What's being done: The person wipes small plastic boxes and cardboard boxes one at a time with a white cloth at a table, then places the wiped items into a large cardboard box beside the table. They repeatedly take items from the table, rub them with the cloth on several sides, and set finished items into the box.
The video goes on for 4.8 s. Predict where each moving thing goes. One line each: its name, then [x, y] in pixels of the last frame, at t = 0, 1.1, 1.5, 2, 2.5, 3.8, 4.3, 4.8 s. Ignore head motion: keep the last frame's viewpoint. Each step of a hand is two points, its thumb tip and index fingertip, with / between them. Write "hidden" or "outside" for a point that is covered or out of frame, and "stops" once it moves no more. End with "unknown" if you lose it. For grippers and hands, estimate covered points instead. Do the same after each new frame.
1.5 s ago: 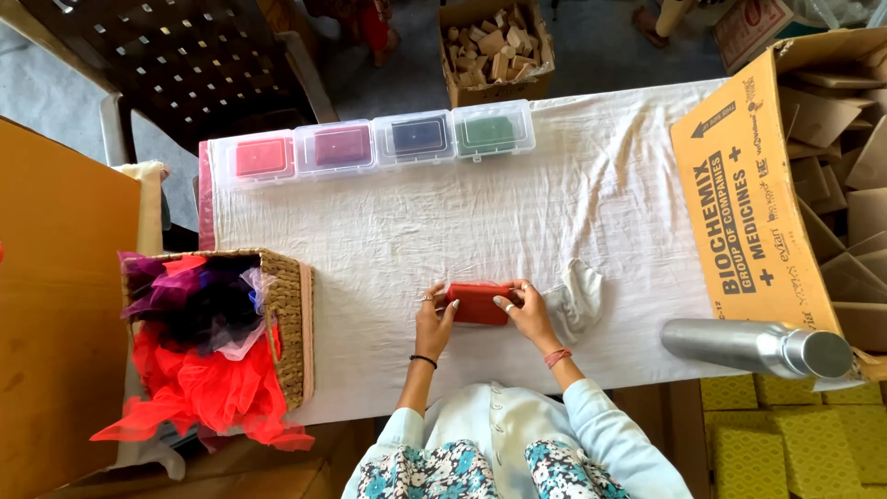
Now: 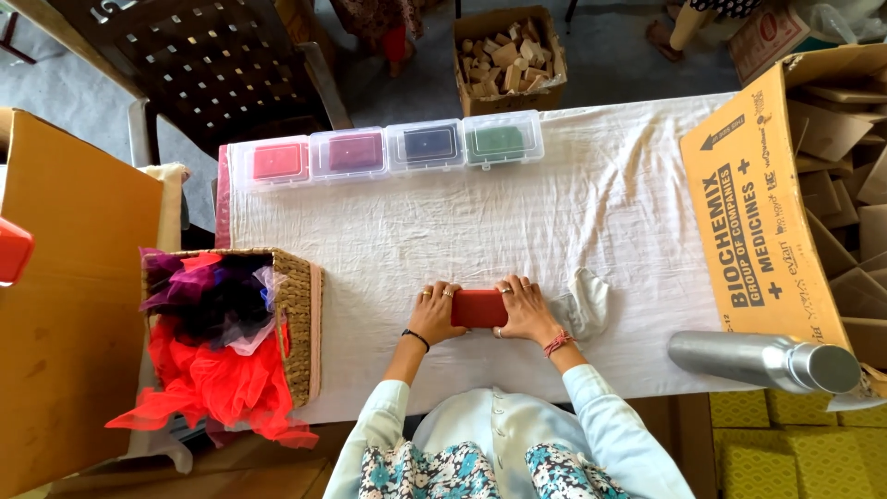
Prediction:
red clay block: [480, 308] [459, 312] stops
white wiping cloth: [581, 304] [581, 304] [543, 291] [559, 298] stops
left hand: [464, 331]/[457, 285] [469, 338]/[424, 300] [358, 484]/[306, 468] outside outside outside outside outside
right hand: [497, 331]/[499, 286] [495, 327]/[521, 275] [533, 292]/[536, 266] [572, 301]/[557, 285] [570, 303]/[556, 288] [565, 311]/[548, 301] stops

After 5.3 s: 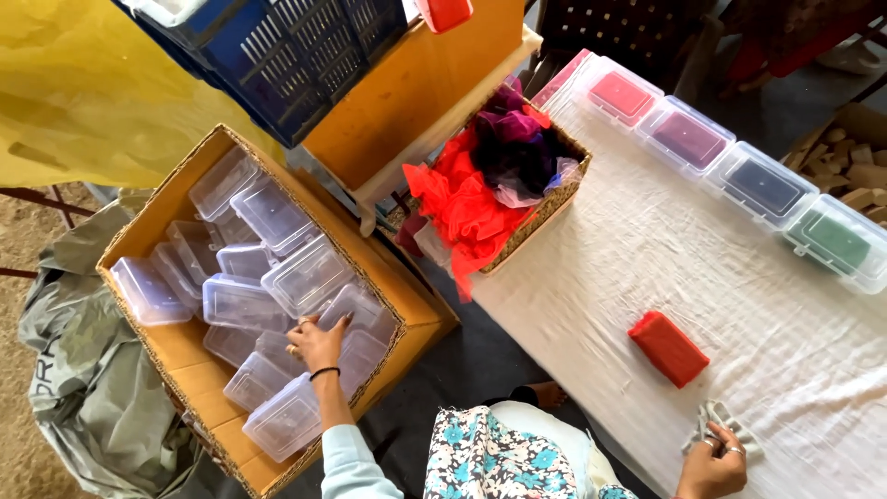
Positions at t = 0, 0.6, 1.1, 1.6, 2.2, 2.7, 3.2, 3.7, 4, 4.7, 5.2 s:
white wiping cloth: [721, 430] [778, 431] [783, 344] [695, 332] [682, 321] [659, 314] [656, 319] [659, 326] [653, 336] [711, 377] [705, 340]
clear plastic box: [355, 312] [522, 237] [700, 350] [700, 335] [682, 320] [694, 314] [665, 303] [660, 297] [656, 297] [690, 323] [697, 345]
left hand: [350, 317]/[315, 319] [477, 289]/[450, 255] [651, 362]/[661, 328] [645, 318]/[671, 325] [622, 278]/[670, 308] [624, 281]/[669, 312] [625, 294]/[661, 307] [633, 288]/[653, 299] [642, 311]/[617, 279] [652, 325]/[624, 282] [670, 377]/[670, 312]
right hand: [717, 449]/[709, 427] [810, 455]/[830, 441] [727, 361]/[771, 340] [636, 357]/[646, 329] [651, 338]/[670, 305] [624, 340]/[647, 301] [644, 343]/[652, 307] [646, 346]/[667, 315] [644, 352]/[667, 326] [729, 384]/[734, 374] [717, 345]/[693, 331]

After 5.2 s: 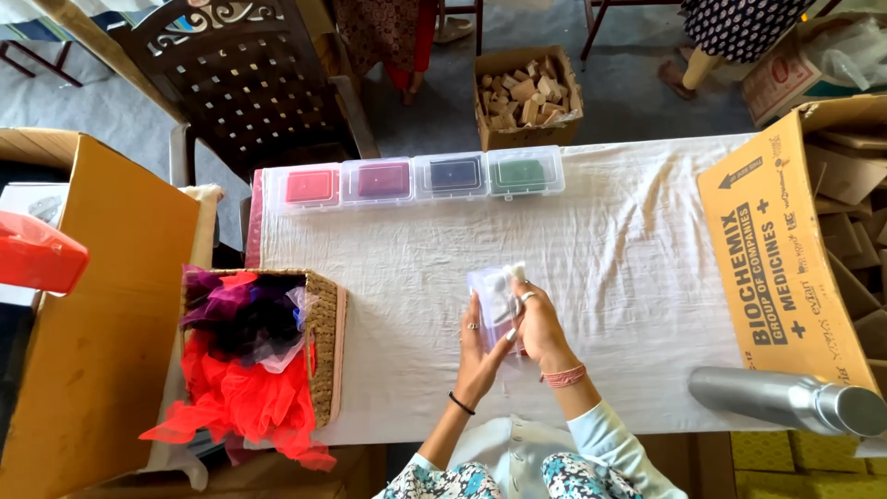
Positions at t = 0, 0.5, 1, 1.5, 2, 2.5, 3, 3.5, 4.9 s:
white wiping cloth: [504, 291] [496, 331] [482, 330] [491, 334] [480, 320] [514, 345] [575, 308] [526, 286] [481, 297]
clear plastic box: [495, 310] [484, 281] [495, 301] [506, 298] [503, 295] [499, 325] [488, 320] [469, 309] [480, 324]
left hand: [511, 337]/[471, 294] [420, 301]/[435, 280] [458, 315]/[457, 304] [477, 323]/[478, 309] [478, 320]/[476, 304] [447, 316]/[453, 296] [445, 326]/[466, 307] [438, 319]/[459, 306] [463, 318]/[476, 343]
right hand: [512, 288]/[495, 291] [517, 350]/[498, 326] [473, 363]/[472, 329] [501, 331]/[508, 312] [488, 337]/[480, 317] [509, 335]/[501, 337] [590, 299]/[586, 292] [494, 328]/[488, 295] [491, 310]/[491, 273]

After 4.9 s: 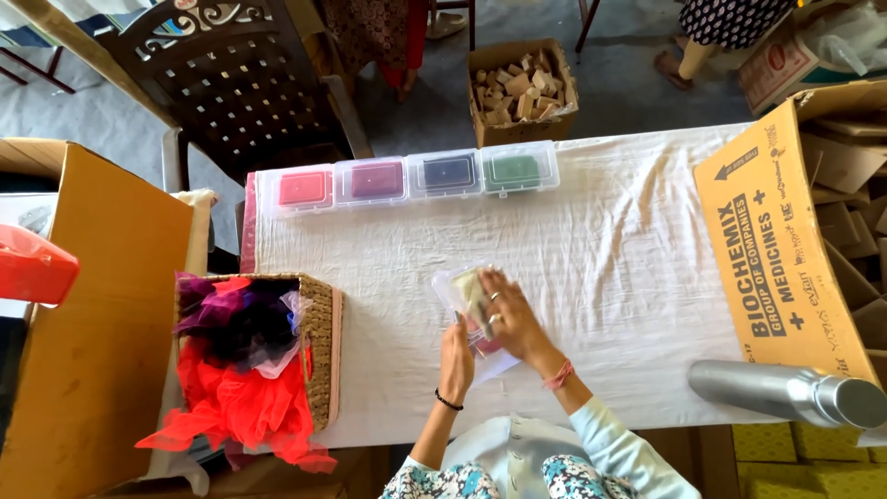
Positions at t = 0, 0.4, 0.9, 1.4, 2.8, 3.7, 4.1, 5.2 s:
white wiping cloth: [474, 294] [476, 286] [471, 299] [519, 287] [479, 338] [500, 320] [538, 280] [611, 286]
clear plastic box: [474, 322] [486, 326] [476, 322] [488, 319] [491, 299] [471, 298] [503, 309] [401, 339]
left hand: [457, 316]/[471, 340] [464, 327]/[481, 314] [444, 315]/[462, 309] [479, 325]/[474, 304] [451, 312]/[465, 296] [434, 312]/[451, 306] [492, 332]/[484, 301] [382, 342]/[386, 343]
right hand: [484, 307]/[483, 270] [481, 309]/[486, 260] [488, 331]/[468, 294] [533, 285]/[517, 293] [490, 346]/[482, 340] [501, 341]/[498, 331] [539, 301]/[534, 275] [497, 334]/[502, 299]

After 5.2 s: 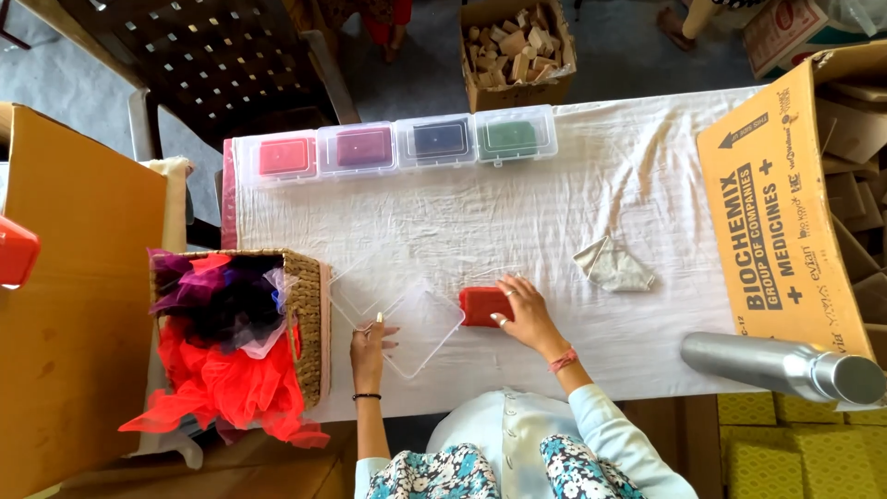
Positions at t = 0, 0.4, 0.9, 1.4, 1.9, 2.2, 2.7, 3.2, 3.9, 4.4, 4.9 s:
red clay block: [489, 306] [490, 308] [509, 315] [529, 296] [490, 308] [489, 311] [489, 309] [496, 312] [495, 320] [500, 309] [495, 309]
clear plastic box: [398, 317] [399, 320] [415, 307] [482, 305] [486, 303] [487, 305] [488, 304] [494, 305] stops
left hand: [378, 321]/[381, 322] [384, 328]/[384, 329] [402, 319]/[364, 311] [468, 304]/[447, 278] [477, 314]/[469, 307] [474, 320]/[461, 305] [488, 316]/[475, 299] [491, 319]/[483, 305] [478, 294]/[475, 304] [490, 306]/[482, 302] [483, 326]/[471, 302]
right hand: [495, 314]/[501, 278] [485, 324]/[484, 288] [506, 321]/[508, 290] [527, 303]/[532, 270] [494, 321]/[476, 292] [497, 318]/[476, 300] [500, 329]/[485, 300] [501, 331]/[488, 300] [497, 334]/[488, 303] [484, 324]/[479, 301] [517, 302]/[515, 280]

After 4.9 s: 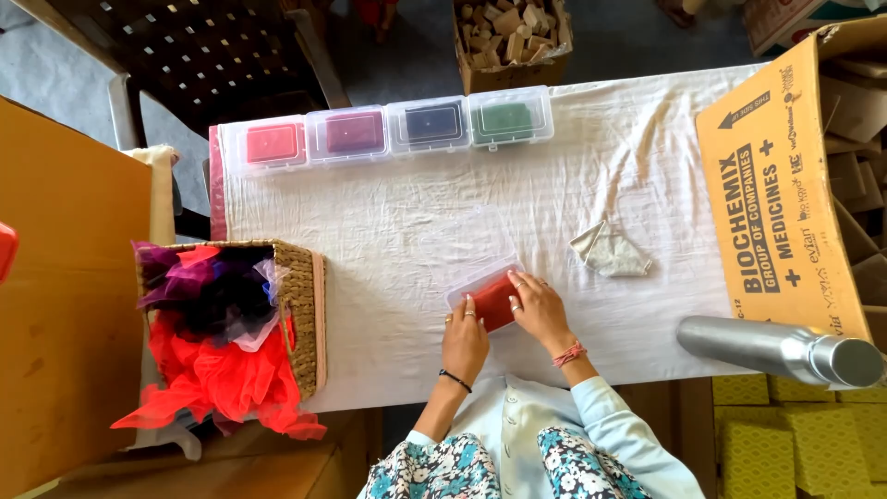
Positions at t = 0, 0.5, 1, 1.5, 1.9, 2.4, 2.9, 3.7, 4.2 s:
left hand: [480, 320]/[469, 296] [483, 311]/[471, 292] [472, 302]/[476, 292] [491, 322]/[475, 293] [479, 309]/[477, 296] [476, 328]/[466, 303] [495, 328]/[469, 299] [488, 301]/[481, 301] [485, 329]/[481, 297]
right hand: [515, 295]/[512, 273] [510, 295]/[510, 278] [507, 322]/[510, 284] [508, 327]/[511, 284] [509, 329]/[505, 286] [510, 330]/[505, 291] [516, 321]/[508, 290] [515, 327]/[508, 286] [512, 329]/[506, 291]

